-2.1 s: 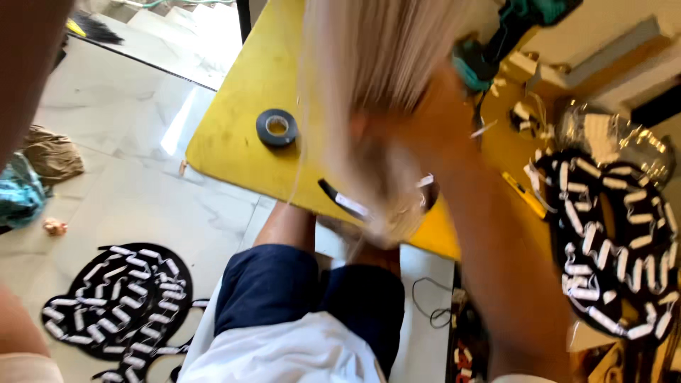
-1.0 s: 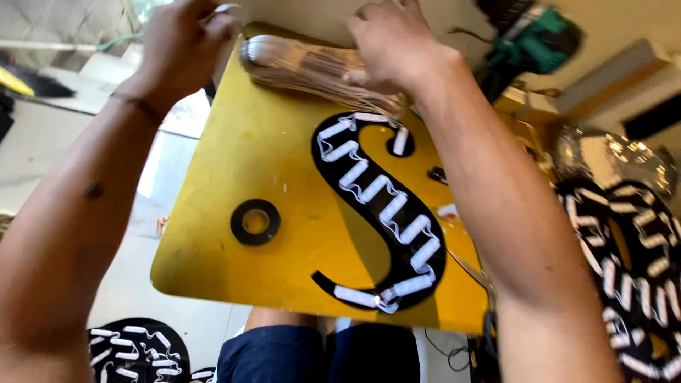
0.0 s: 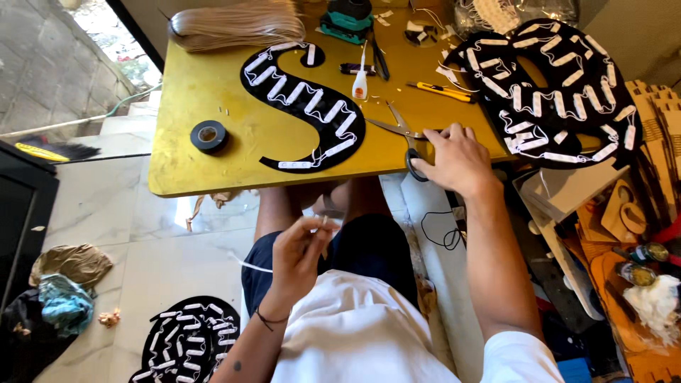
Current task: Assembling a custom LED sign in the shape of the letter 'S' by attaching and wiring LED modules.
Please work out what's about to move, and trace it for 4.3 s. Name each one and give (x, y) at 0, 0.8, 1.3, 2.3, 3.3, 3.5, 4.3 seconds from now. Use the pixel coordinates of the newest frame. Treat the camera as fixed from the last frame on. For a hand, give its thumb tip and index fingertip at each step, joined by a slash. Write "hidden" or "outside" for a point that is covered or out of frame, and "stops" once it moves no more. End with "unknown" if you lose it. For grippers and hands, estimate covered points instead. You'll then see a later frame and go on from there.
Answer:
black-handled scissors: (410, 138) (371, 275) (339, 276) (340, 276) (361, 251) (355, 243) (336, 258)
length of white wire: (289, 250) (291, 222) (280, 223) (265, 226) (307, 118) (292, 128) (270, 167)
left hand: (324, 229)/(331, 226) (302, 235)/(305, 222) (293, 233)/(293, 217) (293, 235)/(264, 215) (260, 91)/(250, 90) (259, 79)/(244, 74) (297, 216)/(306, 203)
right hand: (417, 163)/(426, 136) (369, 310)/(349, 270) (326, 311)/(313, 270) (321, 309)/(313, 269) (343, 288)/(332, 254) (338, 272)/(327, 242) (318, 282)/(309, 263)

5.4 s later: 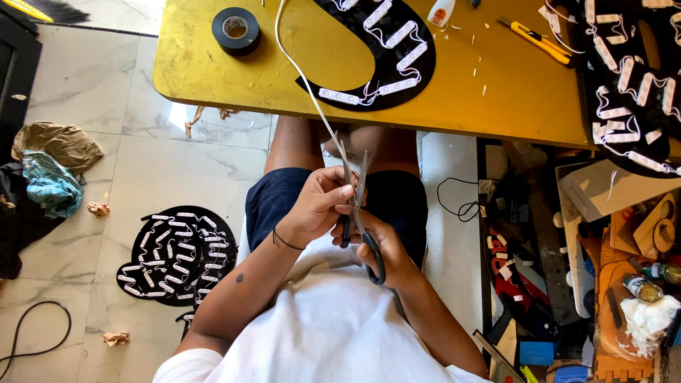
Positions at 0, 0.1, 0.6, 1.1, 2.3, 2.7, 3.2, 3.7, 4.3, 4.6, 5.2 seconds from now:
black-handled scissors: (358, 216) (357, 216) (355, 217) (354, 218) (356, 216) (354, 216) (354, 217) (354, 217) (353, 213) (378, 233) (386, 225)
length of white wire: (319, 109) (320, 108) (318, 111) (316, 110) (317, 111) (327, 111) (318, 111) (322, 112) (318, 109) (288, 122) (280, 210)
left hand: (356, 191)/(356, 188) (356, 193)/(356, 188) (353, 188)/(355, 185) (349, 179)/(352, 180) (349, 177)/(350, 181) (350, 180)/(351, 186) (347, 177)/(349, 179) (350, 183)/(352, 188) (345, 177)/(348, 177) (325, 165)/(330, 164) (351, 236)/(345, 235)
right hand: (361, 248)/(337, 211) (361, 247)/(336, 211) (353, 244)/(338, 228) (344, 245)/(337, 232) (350, 242)/(341, 228) (350, 242)/(333, 231) (346, 243)/(337, 220) (347, 240)/(336, 239) (347, 246)/(338, 215) (371, 268)/(357, 235) (355, 245)/(367, 219)

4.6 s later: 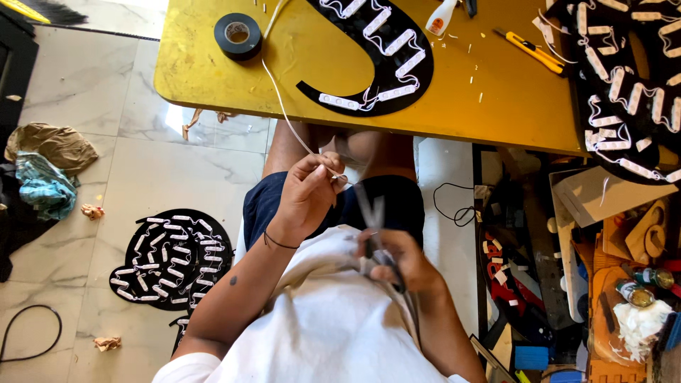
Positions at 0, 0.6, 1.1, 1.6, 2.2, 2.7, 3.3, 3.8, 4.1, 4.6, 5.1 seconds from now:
black-handled scissors: (378, 236) (385, 228) (382, 229) (404, 193) (402, 168) (377, 180) (357, 210) (355, 205) (354, 205) (357, 201) (362, 214)
length of white wire: (289, 124) (280, 212) (296, 261) (304, 234) (309, 223) (333, 187) (316, 185) (317, 180) stops
left hand: (326, 168)/(331, 167) (351, 239)/(345, 238) (324, 254)/(318, 256) (335, 227)/(327, 229) (338, 272)/(342, 272) (326, 185)/(336, 188) (331, 172)/(336, 169) (325, 170)/(329, 168) (322, 167)/(326, 166) (324, 168)/(331, 170) (328, 170)/(337, 168)
right hand: (370, 270)/(356, 237) (354, 247)/(366, 222) (348, 247)/(359, 225) (363, 212)/(383, 185) (363, 189)/(377, 161) (352, 218)/(362, 165) (346, 241)/(348, 203) (347, 227)/(355, 200) (345, 228)/(351, 198) (350, 221)/(358, 195) (351, 238)/(350, 204)

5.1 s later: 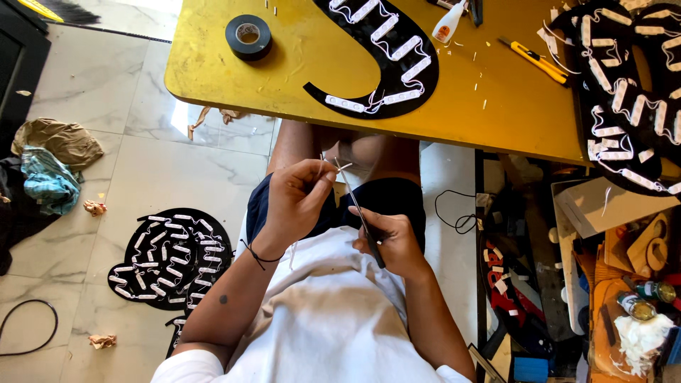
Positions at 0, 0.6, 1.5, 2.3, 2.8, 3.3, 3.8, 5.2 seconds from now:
black-handled scissors: (362, 217) (375, 212) (368, 215) (409, 201) (392, 214) (363, 223) (362, 221) (357, 217)
length of white wire: (319, 179) (318, 182) (320, 183) (318, 190) (314, 192) (320, 189) stops
left hand: (330, 172)/(338, 171) (329, 180)/(336, 140) (335, 186)/(346, 178) (332, 197)/(344, 149) (328, 189)/(340, 170) (323, 175)/(334, 186) (330, 178)/(338, 185) (328, 178)/(335, 190)
right hand: (350, 241)/(350, 208) (361, 236)/(361, 203) (358, 246)/(359, 210) (390, 227)/(393, 194) (380, 244)/(379, 203) (357, 256)/(357, 213) (353, 250)/(354, 215) (350, 239)/(355, 210)

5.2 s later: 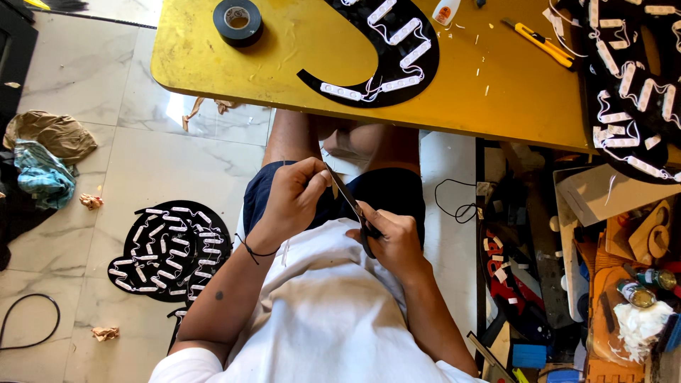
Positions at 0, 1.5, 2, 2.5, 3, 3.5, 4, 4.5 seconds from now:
black-handled scissors: (355, 209) (533, 106) (522, 78) stops
length of white wire: (317, 181) (311, 193) (313, 185) (324, 207) (334, 209) (339, 210) stops
left hand: (326, 169)/(333, 182) (319, 173)/(326, 175) (321, 173)/(327, 180) (343, 200)/(345, 207) (351, 204)/(356, 211) stops
right hand: (349, 231)/(354, 202) (519, 133)/(542, 113) (519, 97)/(526, 78) (349, 198)/(352, 201) (358, 210)/(360, 207) (362, 208)/(363, 208) (361, 210)/(361, 208) (363, 213)/(366, 204)

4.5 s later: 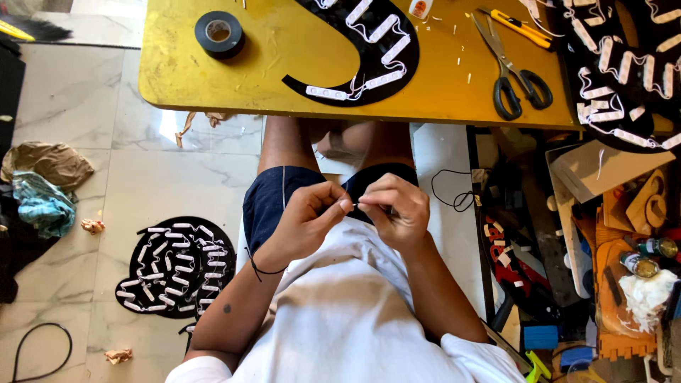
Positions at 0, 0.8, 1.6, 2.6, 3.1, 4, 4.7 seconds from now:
length of white wire: (335, 206) (341, 213) (339, 208) (339, 210) (339, 208) (335, 197) (306, 173)
left hand: (348, 203)/(353, 209) (356, 209)/(360, 217) (355, 203)/(358, 209) (348, 210)/(354, 213) (347, 206)/(357, 206) (353, 198)/(359, 197) (351, 185)/(357, 187)
right hand: (357, 207)/(359, 198) (379, 201)/(373, 216) (366, 206)/(368, 199) (362, 211)/(360, 195) (363, 205)/(364, 198) (360, 198)/(359, 192) (385, 160)/(377, 184)

